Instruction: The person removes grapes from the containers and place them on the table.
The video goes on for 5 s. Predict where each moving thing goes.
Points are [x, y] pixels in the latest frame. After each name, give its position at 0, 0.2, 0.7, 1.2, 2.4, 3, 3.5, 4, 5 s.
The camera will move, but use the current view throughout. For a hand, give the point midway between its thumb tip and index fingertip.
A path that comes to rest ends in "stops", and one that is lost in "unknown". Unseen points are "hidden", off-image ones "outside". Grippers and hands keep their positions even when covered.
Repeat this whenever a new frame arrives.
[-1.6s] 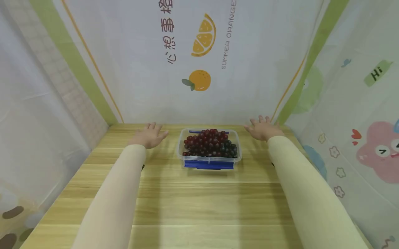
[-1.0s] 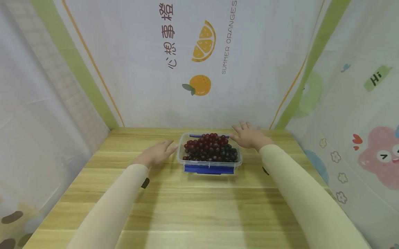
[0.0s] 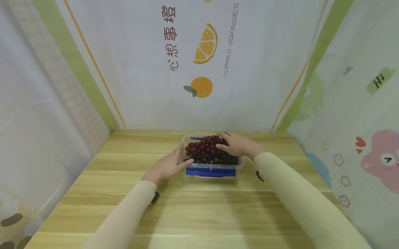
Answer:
right hand: [214, 139] [210, 141] [208, 143] [207, 144] [206, 144] [205, 146] [207, 148] [205, 146] [203, 133]

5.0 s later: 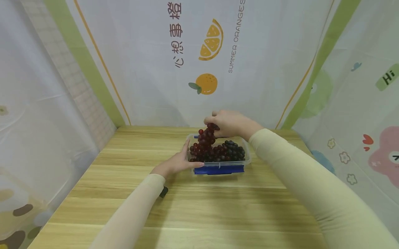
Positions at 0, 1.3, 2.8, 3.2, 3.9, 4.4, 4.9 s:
red grape bunch: [206, 139] [253, 119] [262, 135] [260, 136] [251, 143] stops
left hand: [193, 149] [190, 148] [188, 149] [188, 149] [183, 149] unknown
right hand: [208, 130] [252, 107] [262, 127] [260, 130] [251, 135] [251, 139] [256, 142]

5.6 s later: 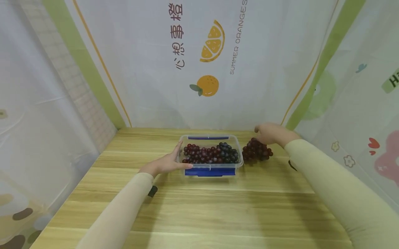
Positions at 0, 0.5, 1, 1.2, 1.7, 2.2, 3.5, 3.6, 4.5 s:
right hand: [252, 135] [241, 132] [229, 136] [226, 139] [221, 148] [222, 154] stops

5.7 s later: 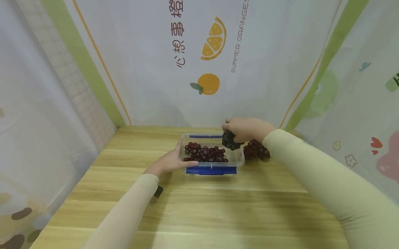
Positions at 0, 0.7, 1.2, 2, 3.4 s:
black grape bunch: [232, 140] [234, 131] [240, 125] [254, 122] [292, 127]
right hand: [228, 137] [232, 129] [238, 123] [250, 117] [290, 119]

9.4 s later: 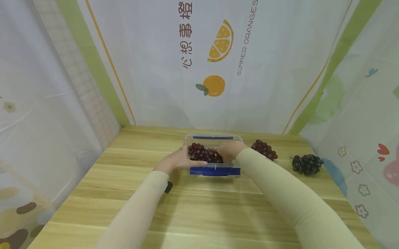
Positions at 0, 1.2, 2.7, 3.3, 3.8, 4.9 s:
loose red-purple grape bunch: [214, 156] [215, 157] [224, 155] [226, 154] [230, 152] [243, 139]
right hand: [216, 154] [218, 160] [224, 151] [225, 148] [227, 145] [243, 126]

